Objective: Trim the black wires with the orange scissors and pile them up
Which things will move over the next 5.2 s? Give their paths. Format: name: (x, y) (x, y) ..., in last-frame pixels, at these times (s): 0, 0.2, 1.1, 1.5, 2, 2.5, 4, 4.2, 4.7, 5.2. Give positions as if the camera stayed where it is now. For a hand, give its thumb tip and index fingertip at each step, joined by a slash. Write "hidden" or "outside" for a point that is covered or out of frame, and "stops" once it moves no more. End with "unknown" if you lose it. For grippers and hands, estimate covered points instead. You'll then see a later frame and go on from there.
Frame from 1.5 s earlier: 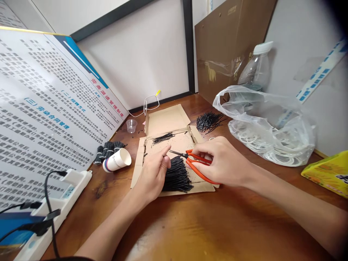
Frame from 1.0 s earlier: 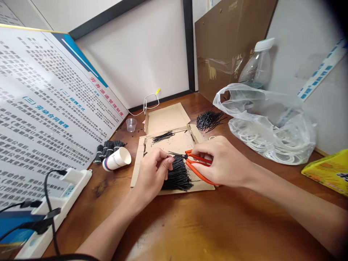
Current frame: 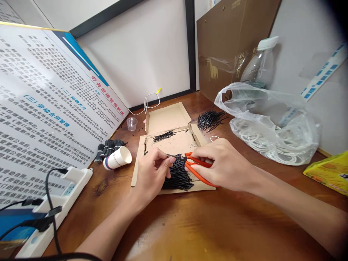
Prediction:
orange-handled scissors: (190, 160) (191, 159) (191, 161) (190, 162) (190, 162) (191, 162) (192, 158) (195, 150) (201, 137) (199, 141)
short black wire: (170, 156) (170, 156) (169, 157) (170, 158) (170, 157) (170, 157) (170, 158) (164, 155) (169, 131) hidden
left hand: (173, 156)/(165, 165) (173, 156)/(165, 165) (173, 158)/(166, 165) (175, 159)/(164, 165) (174, 159)/(165, 167) (174, 160)/(166, 167) (174, 158)/(169, 165) (169, 154)/(168, 158) (167, 133)/(168, 134) (171, 160)/(173, 164)
right hand: (192, 162)/(209, 169) (191, 161)/(206, 168) (191, 164)/(209, 170) (190, 165)/(209, 169) (190, 165)/(211, 170) (192, 164)/(212, 168) (191, 160)/(210, 166) (191, 152)/(209, 160) (199, 140)/(215, 146) (197, 143)/(213, 148)

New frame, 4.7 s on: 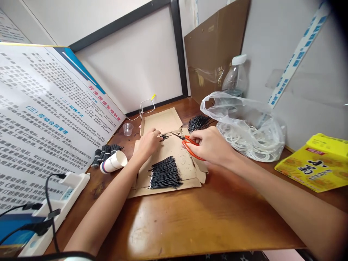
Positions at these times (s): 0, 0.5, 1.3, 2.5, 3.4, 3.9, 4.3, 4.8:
orange-handled scissors: (188, 141) (187, 145) (181, 157) (180, 158) (180, 159) (184, 148) (184, 147) (184, 151)
short black wire: hidden hidden (161, 154) (161, 154) (161, 154) (159, 147) hidden hidden
left hand: (161, 138)/(161, 138) (164, 163)/(166, 167) (163, 156)/(164, 159) (163, 157)/(163, 159) (164, 157)/(161, 159) (160, 149)/(160, 151) (166, 157)/(168, 158) (163, 157)/(164, 159)
right hand: (186, 144)/(200, 148) (185, 146)/(198, 150) (180, 160)/(189, 166) (179, 159)/(195, 165) (179, 161)/(196, 166) (183, 150)/(196, 156) (184, 149)/(198, 153) (181, 154)/(192, 158)

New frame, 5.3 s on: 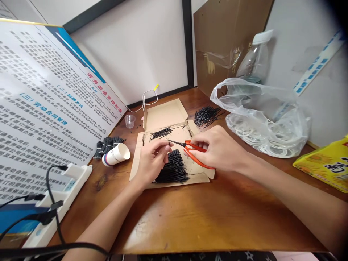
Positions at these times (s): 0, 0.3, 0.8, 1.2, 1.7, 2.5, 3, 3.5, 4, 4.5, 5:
orange-handled scissors: (189, 147) (190, 148) (191, 146) (190, 148) (191, 147) (191, 148) (191, 148) (191, 142) (195, 138) (195, 138) (192, 144)
short black wire: (169, 144) (169, 144) (168, 142) (168, 144) (169, 144) (168, 144) (169, 144) (163, 138) (166, 130) hidden hidden
left hand: (170, 146)/(172, 148) (170, 145)/(172, 148) (168, 144)/(173, 147) (168, 145)/(172, 150) (170, 145)/(173, 150) (173, 145)/(172, 150) (171, 146)/(172, 150) (162, 139)/(165, 141) (162, 135)/(166, 136) (164, 153)/(168, 155) (166, 146)/(168, 149)
right hand: (186, 149)/(201, 156) (187, 149)/(203, 154) (189, 147)/(207, 152) (189, 149)/(207, 152) (190, 149)/(208, 153) (188, 150)/(207, 154) (188, 150)/(209, 153) (192, 143)/(205, 146) (195, 138)/(209, 141) (195, 140)/(209, 143) (192, 147)/(209, 150)

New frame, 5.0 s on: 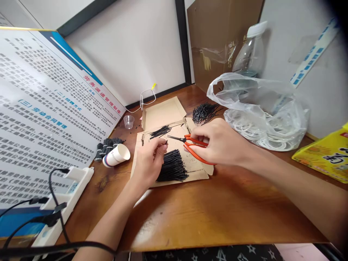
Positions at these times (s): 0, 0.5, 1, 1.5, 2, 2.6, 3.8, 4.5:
orange-handled scissors: (190, 142) (189, 145) (192, 135) (192, 134) (189, 142) (188, 145) stops
short black wire: (165, 144) (165, 142) (165, 131) hidden hidden hidden hidden hidden
left hand: (164, 145)/(167, 148) (163, 145)/(166, 147) (162, 135)/(165, 138) (169, 150)/(172, 153) (166, 142)/(168, 143) (167, 143)/(166, 145) (167, 144)/(170, 147) (167, 143)/(170, 147)
right hand: (189, 144)/(206, 147) (189, 148)/(208, 149) (191, 137)/(207, 140) (193, 135)/(208, 138) (188, 144)/(208, 147) (190, 148)/(206, 151) stops

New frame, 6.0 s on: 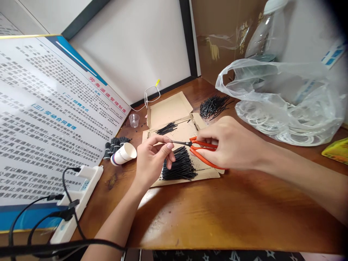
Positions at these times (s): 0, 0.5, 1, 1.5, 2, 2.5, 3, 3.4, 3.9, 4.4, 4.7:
orange-handled scissors: (195, 146) (195, 145) (200, 128) (199, 127) (198, 131) (196, 138) (194, 143) (195, 141) (197, 131) (197, 135) (195, 139)
short black wire: (169, 143) (168, 143) (169, 131) hidden hidden hidden hidden hidden hidden hidden hidden
short black wire: hidden hidden hidden hidden hidden (171, 140) (170, 140) (170, 140) (172, 128) hidden hidden
short black wire: hidden hidden hidden hidden hidden hidden hidden hidden hidden (171, 144) (167, 134)
left hand: (176, 142)/(170, 146) (176, 143)/(170, 146) (170, 134)/(170, 135) (173, 147)/(174, 149) (173, 150)/(176, 152) (172, 142)/(172, 144) (172, 143)/(173, 145) (170, 142)/(172, 144) (170, 135)/(173, 135) (165, 146)/(169, 148) (163, 136)/(166, 138)
right hand: (200, 149)/(219, 149) (197, 148)/(216, 151) (197, 129)/(214, 136) (198, 128)/(213, 134) (198, 132)/(210, 137) (194, 140)/(209, 144) (192, 145)/(212, 149) (192, 142)/(209, 147) (197, 133)/(212, 137) (196, 137)/(210, 141) (192, 141)/(210, 146)

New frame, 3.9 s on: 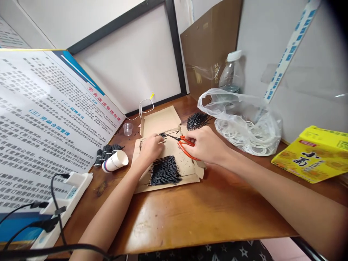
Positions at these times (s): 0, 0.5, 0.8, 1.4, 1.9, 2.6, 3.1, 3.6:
orange-handled scissors: (183, 142) (183, 145) (181, 148) (180, 151) (179, 152) (180, 151) (184, 142) (185, 140)
short black wire: hidden (162, 152) (159, 143) (161, 147) (162, 148) (162, 147) (162, 143) (159, 138)
left hand: (162, 144)/(165, 145) (157, 154)/(160, 156) (155, 145)/(158, 146) (159, 148)/(164, 150) (162, 149)/(164, 155) (161, 149)/(164, 153) (160, 145)/(163, 147) (156, 139)/(156, 139)
right hand: (183, 143)/(195, 147) (182, 146)/(194, 150) (179, 150)/(193, 154) (178, 152)/(190, 156) (178, 153)/(193, 158) (179, 151)/(192, 156) (182, 144)/(195, 148) (184, 143)/(196, 147)

